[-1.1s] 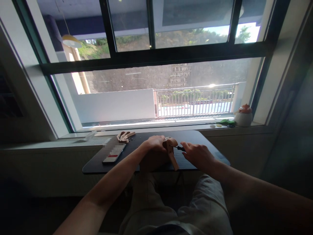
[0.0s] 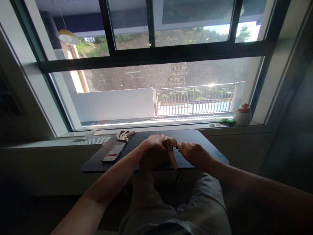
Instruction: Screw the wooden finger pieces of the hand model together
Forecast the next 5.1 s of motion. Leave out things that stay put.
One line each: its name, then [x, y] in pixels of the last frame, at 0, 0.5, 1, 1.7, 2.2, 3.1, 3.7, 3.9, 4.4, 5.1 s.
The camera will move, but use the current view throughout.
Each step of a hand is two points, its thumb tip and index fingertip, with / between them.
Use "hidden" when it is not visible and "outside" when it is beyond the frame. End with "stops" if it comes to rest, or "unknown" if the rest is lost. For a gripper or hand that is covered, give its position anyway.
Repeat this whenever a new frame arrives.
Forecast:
right hand: [183, 149]/[181, 151] [178, 149]/[178, 153] [181, 148]/[180, 144] [182, 143]/[183, 146] [182, 151]/[182, 151] [187, 145]/[186, 148] [182, 152]/[179, 149] [184, 151]/[179, 150] [180, 146]/[179, 147] [180, 150]/[180, 151]

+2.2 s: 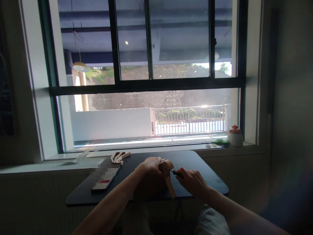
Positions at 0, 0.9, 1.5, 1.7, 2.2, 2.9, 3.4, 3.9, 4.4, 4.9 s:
black-handled screwdriver: [178, 174] [179, 170] [176, 173] [173, 173] [175, 172] [175, 174] [172, 172] [177, 172] [176, 173] [174, 171]
right hand: [178, 175]/[178, 176] [183, 169]/[182, 172] [178, 177]/[175, 173] [180, 176]/[175, 174] [176, 170]/[175, 171] [176, 174]/[176, 176] [177, 176]/[174, 174] [178, 177]/[176, 171] [175, 174]/[177, 176] [179, 173]/[177, 173]

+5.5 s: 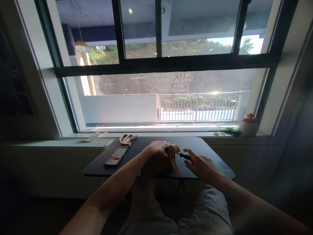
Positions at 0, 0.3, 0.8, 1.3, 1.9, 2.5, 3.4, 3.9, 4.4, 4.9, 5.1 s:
right hand: [186, 159]/[183, 152] [188, 158]/[183, 159] [183, 160]/[181, 153] [184, 159]/[184, 157] [187, 160]/[182, 158] [185, 160]/[182, 154] [186, 160]/[182, 157] [184, 154]/[183, 156] [183, 160]/[182, 161] [185, 160]/[185, 157] [186, 162]/[183, 158]

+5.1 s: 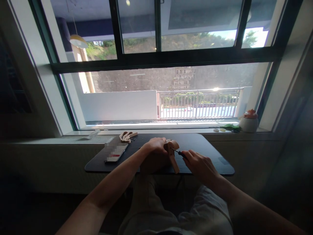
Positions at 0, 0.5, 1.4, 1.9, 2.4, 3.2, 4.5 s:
right hand: [186, 158]/[183, 155] [183, 155]/[182, 156] [182, 153]/[182, 152] [184, 156]/[180, 155] [182, 155]/[181, 151] stops

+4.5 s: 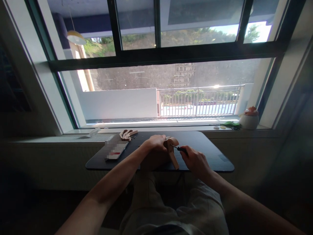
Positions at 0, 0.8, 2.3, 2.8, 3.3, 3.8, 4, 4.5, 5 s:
black-handled screwdriver: [181, 149] [181, 149] [179, 149] [182, 150] [181, 147] [189, 136] [185, 135] [172, 133] [175, 138]
brown rectangular board: [156, 158] [155, 158] [155, 158] [155, 159] [155, 158] [152, 150] [158, 148] [158, 146] [161, 144]
curved wooden finger piece: [172, 153] [172, 153] [172, 153] [171, 153] [171, 153] [162, 135] stops
left hand: [167, 152]/[165, 142] [167, 152]/[165, 141] [168, 152]/[165, 143] [168, 152]/[165, 142] [167, 152]/[164, 142] [159, 138]/[159, 137] [161, 135]/[161, 136] [157, 137]/[157, 136] [157, 138]/[157, 137]
right hand: [182, 152]/[181, 150] [183, 151]/[181, 150] [186, 153]/[180, 152] [181, 152]/[180, 147] [178, 148]/[179, 149] [189, 135]/[187, 138] [184, 136]/[184, 136] [169, 133]/[168, 133] [171, 140]/[170, 137]

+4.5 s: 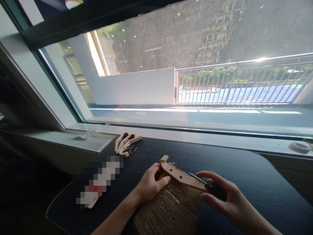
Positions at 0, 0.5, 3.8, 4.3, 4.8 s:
black-handled screwdriver: [209, 186] [213, 195] hidden hidden hidden
brown rectangular board: [170, 208] [180, 205] [196, 225] stops
curved wooden finger piece: [130, 143] [130, 143] hidden [202, 220] [200, 217]
left hand: [168, 178]/[170, 170] [168, 177]/[169, 171] [156, 215]/[167, 196] [165, 212]/[166, 198] [164, 204]/[167, 191]

